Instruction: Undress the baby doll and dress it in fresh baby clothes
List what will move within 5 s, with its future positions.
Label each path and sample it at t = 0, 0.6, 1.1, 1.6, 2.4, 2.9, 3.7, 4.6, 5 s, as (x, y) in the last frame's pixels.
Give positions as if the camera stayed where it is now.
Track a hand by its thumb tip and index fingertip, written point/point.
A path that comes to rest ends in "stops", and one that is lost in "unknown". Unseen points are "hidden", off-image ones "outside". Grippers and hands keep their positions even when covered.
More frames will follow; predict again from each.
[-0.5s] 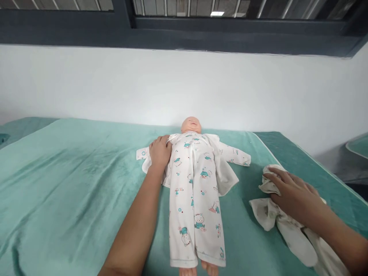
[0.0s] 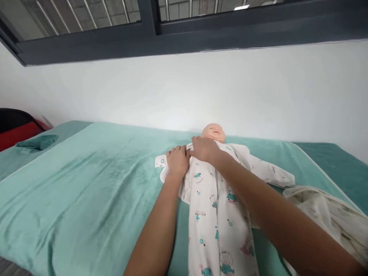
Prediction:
baby doll: (214, 156) (216, 158) (231, 158) (214, 157) (214, 159) (209, 156) (202, 158) stops
white baby pants with teal print: (219, 219) (219, 219) (219, 219) (219, 219) (219, 219) (219, 219) (219, 219) (213, 219) (213, 228)
white baby shirt with teal print: (241, 159) (185, 178) (190, 175) (183, 180) (250, 181) (252, 182) (251, 200) stops
left hand: (186, 150)/(186, 149) (179, 149)/(181, 153) (174, 151)/(173, 144) (176, 152)/(180, 147) (227, 152)/(229, 151) (238, 160)/(240, 158) (241, 160)/(240, 155) (216, 150)/(205, 155) (209, 148)/(202, 158)
right hand: (193, 151)/(194, 145) (191, 155)/(188, 154) (203, 145)/(205, 145) (195, 143)/(194, 145) (248, 156)/(246, 152) (253, 158)/(249, 155) (268, 157)/(266, 146) unknown

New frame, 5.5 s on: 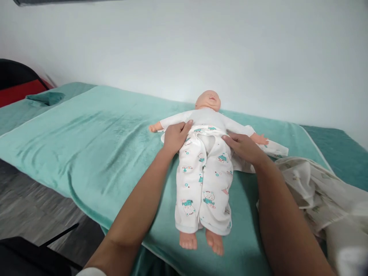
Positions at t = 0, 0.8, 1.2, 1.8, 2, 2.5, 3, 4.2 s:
white baby pants with teal print: (204, 180) (202, 182) (203, 186) (200, 188) (200, 191) (201, 194) outside hidden
left hand: (193, 121)/(184, 134) (188, 151)/(183, 147) (185, 158)/(176, 162) (189, 221)/(181, 171) (190, 257)/(184, 182) (196, 222)/(197, 188) outside/(185, 240) unknown
right hand: (222, 136)/(234, 145) (219, 164)/(224, 163) (222, 178)/(231, 185) (211, 237)/(218, 187) (201, 251)/(218, 187) (206, 223)/(220, 208) outside unknown

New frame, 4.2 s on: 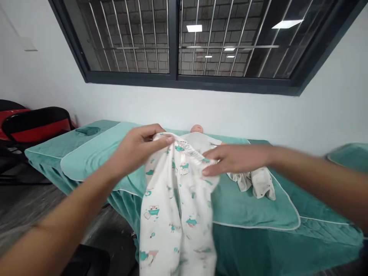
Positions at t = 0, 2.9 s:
white baby pants with teal print: (178, 205) (183, 166)
left hand: (174, 138)/(168, 142) (184, 158)/(189, 154)

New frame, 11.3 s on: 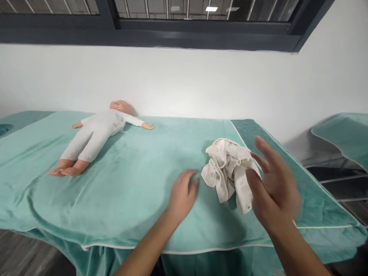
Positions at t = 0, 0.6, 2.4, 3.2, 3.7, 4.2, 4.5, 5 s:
cream baby shirt: (223, 167) (216, 163) (165, 156) (165, 157) (146, 163) (113, 208) (144, 196) (146, 191)
cream baby pants: (244, 180) (237, 180) (254, 172) (245, 190) (251, 191) stops
left hand: (196, 182)/(200, 174) (203, 134)/(203, 138) (132, 140)/(126, 138) (133, 137)/(133, 138) (125, 126)/(131, 130) unknown

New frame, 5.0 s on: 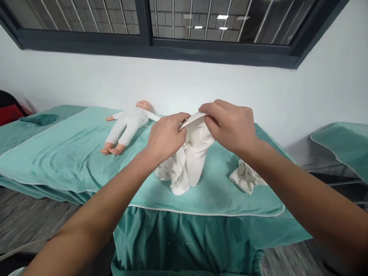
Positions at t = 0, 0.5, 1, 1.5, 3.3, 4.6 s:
cream baby shirt: (189, 156) (200, 140) (190, 147) (188, 160) (188, 143) (187, 143)
left hand: (183, 130)/(190, 123) (166, 113)/(171, 100) (157, 120)/(154, 118) (180, 146)/(177, 143) (178, 130)/(174, 123) (178, 130)/(174, 125)
right hand: (213, 113)/(202, 113) (231, 116)/(222, 116) (222, 128)/(219, 131) (185, 148)/(191, 142) (196, 134)/(199, 131) (194, 131)/(202, 128)

